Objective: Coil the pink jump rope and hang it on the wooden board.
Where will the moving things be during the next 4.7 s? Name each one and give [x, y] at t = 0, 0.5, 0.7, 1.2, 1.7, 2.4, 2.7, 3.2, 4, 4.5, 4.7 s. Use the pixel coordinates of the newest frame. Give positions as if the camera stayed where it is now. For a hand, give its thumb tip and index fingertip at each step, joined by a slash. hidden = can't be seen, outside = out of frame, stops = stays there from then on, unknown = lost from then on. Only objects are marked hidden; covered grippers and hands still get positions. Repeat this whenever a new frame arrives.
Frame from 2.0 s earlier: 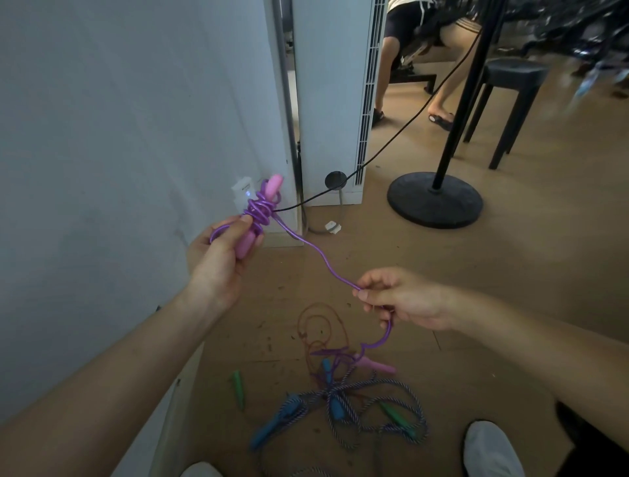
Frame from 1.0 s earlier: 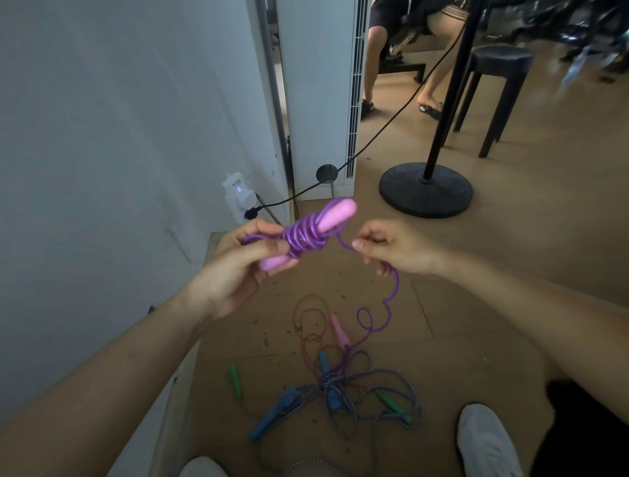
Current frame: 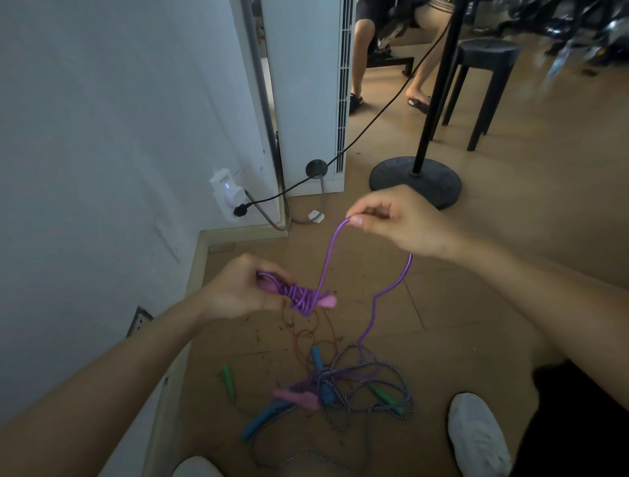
pink-handled purple jump rope: [301, 297] [295, 234] [272, 204] [312, 287] [267, 203] [319, 293] [306, 261] [270, 206] [291, 217] [279, 224] [285, 262]
left hand: [286, 302]/[295, 284] [280, 248]/[297, 231] [257, 218]/[269, 207] [295, 293]/[303, 272] [248, 211]/[261, 209] [299, 296]/[302, 277] [282, 261]/[298, 253] [253, 219]/[254, 217] [266, 225]/[284, 221] [269, 235]/[263, 227] [277, 268]/[277, 257]
right hand: [352, 220]/[344, 220] [359, 222]/[374, 225] [350, 251]/[351, 254] [344, 253]/[343, 247] [349, 252]/[354, 251] [338, 250]/[338, 251] [356, 233]/[352, 226] [320, 288]/[318, 288] [344, 231]/[344, 230] [318, 291]/[297, 271] [334, 269]/[329, 267]

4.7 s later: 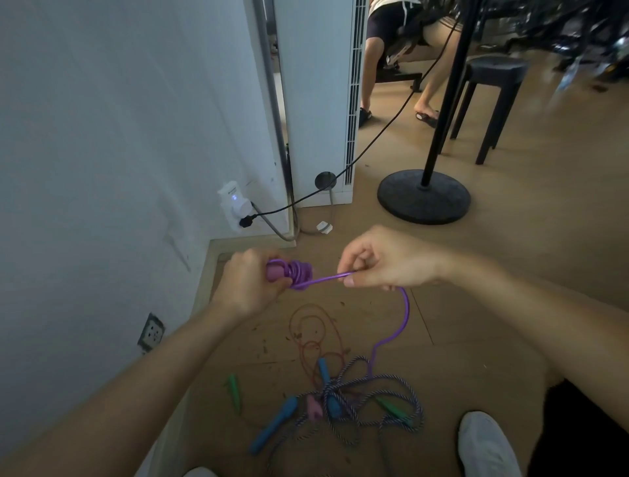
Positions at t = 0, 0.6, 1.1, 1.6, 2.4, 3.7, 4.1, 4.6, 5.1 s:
pink-handled purple jump rope: [297, 273] [290, 247] [283, 240] [337, 310] [265, 214] [280, 212] [282, 252] [322, 295] [311, 254]
left hand: [288, 279]/[289, 269] [269, 257]/[283, 247] [271, 245]/[267, 250] [309, 315]/[318, 292] [253, 225]/[255, 228] [268, 230]/[274, 223] [279, 261]/[270, 251] [300, 302]/[309, 282] [291, 260]/[303, 250]
right hand: [346, 281]/[341, 279] [369, 238]/[368, 233] [335, 291]/[322, 284] [356, 246]/[356, 236] [336, 317]/[326, 305] [366, 271]/[365, 270] [345, 303]/[339, 292] [351, 247]/[350, 245] [353, 257]/[350, 252]

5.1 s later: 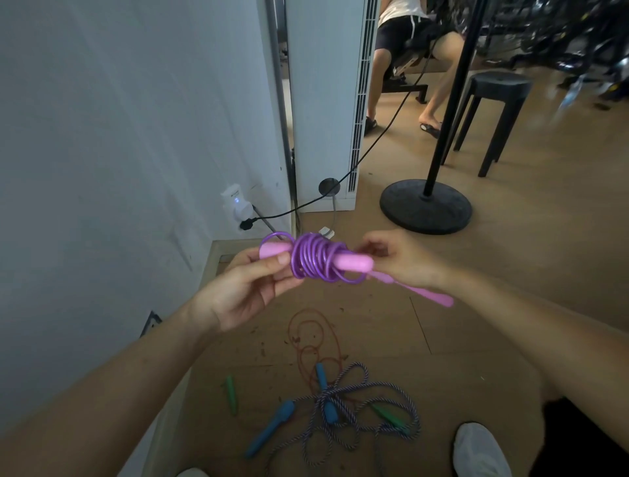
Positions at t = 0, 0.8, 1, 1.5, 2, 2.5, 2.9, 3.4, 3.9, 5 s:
pink-handled purple jump rope: [314, 258] [299, 250] [308, 260] [322, 282] [318, 281] [329, 299] [328, 292] [321, 275] [323, 277] [335, 271]
left hand: [296, 263]/[307, 253] [289, 246]/[309, 251] [294, 257]/[291, 253] [320, 277]/[310, 259] [315, 262]/[307, 257] [325, 279]/[323, 253] [315, 259]/[323, 248] [291, 244]/[302, 239] [290, 245]/[309, 238] [331, 309]/[310, 242]
right hand: [356, 263]/[352, 257] [329, 319]/[311, 280] [338, 293]/[322, 297] [336, 272]/[324, 254] [326, 278]/[311, 264] [330, 293]/[322, 289] [319, 289]/[313, 278] [340, 314]/[322, 242] [333, 312]/[321, 255] [325, 300]/[331, 230]

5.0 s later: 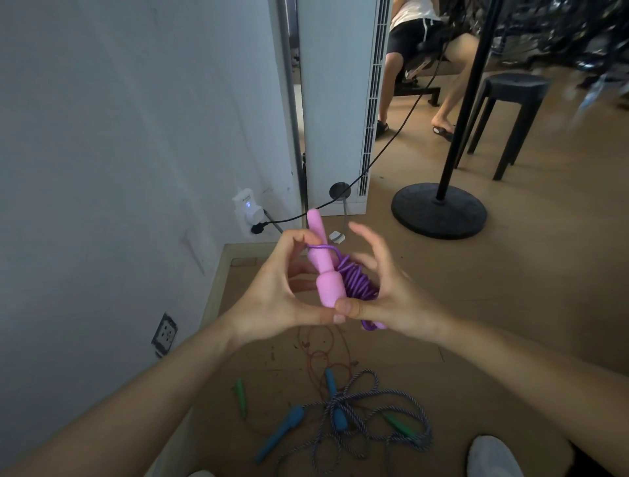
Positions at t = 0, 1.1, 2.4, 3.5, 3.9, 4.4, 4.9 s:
pink-handled purple jump rope: [346, 277] [344, 305] [359, 308] [359, 306] [346, 319] [328, 282] [333, 308]
left hand: [341, 316]/[321, 248] [332, 311]/[317, 271] [341, 312]/[348, 278] [349, 304]/[348, 286] [336, 290]/[334, 283] [294, 247]/[301, 248] [315, 264]/[319, 267]
right hand: [336, 307]/[342, 236] [332, 297]/[337, 295] [344, 256]/[349, 263] [350, 248]/[353, 262] [368, 236]/[364, 247] [382, 255]/[367, 273] [334, 293]/[327, 258]

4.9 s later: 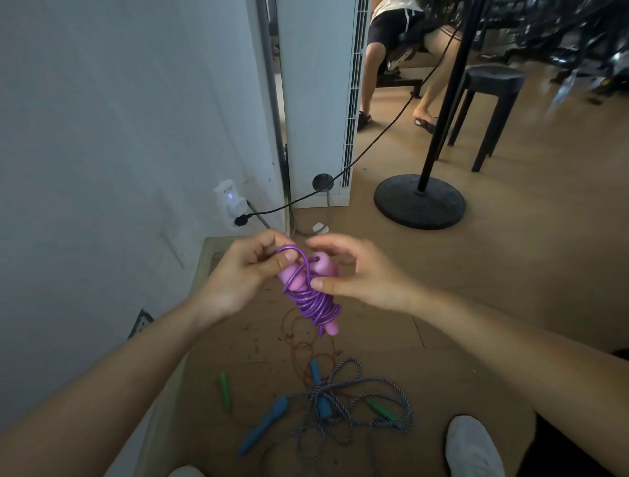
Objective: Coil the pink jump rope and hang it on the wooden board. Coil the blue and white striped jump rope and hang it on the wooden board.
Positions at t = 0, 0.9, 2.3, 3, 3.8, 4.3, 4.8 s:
left hand: [293, 254]/[298, 257] [285, 234]/[287, 240] unknown
right hand: [313, 283]/[305, 247] [292, 256]/[294, 258] unknown

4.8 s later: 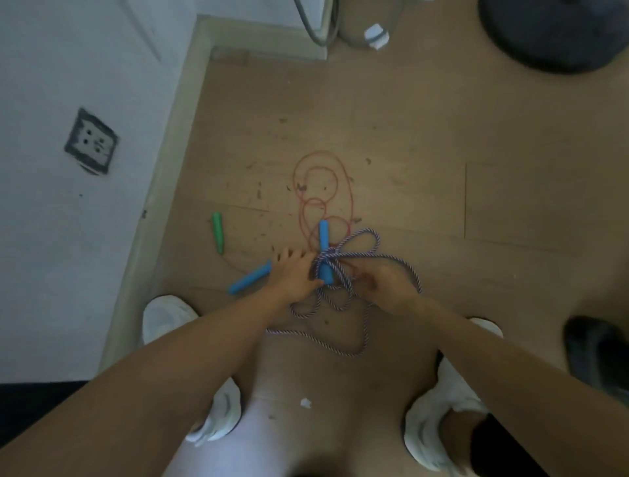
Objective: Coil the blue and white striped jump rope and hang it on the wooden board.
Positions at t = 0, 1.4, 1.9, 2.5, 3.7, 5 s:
blue and white striped jump rope with blue handles: [334, 275] hidden [309, 324] hidden hidden hidden
left hand: [325, 283]/[314, 261] [309, 91]/[328, 85] [196, 36]/[197, 38] outside outside [328, 155]/[344, 144]
right hand: [358, 285]/[346, 262] [404, 81]/[408, 90] [559, 50]/[511, 41] [371, 61]/outside [259, 26]/[239, 63] [488, 12]/[465, 31]

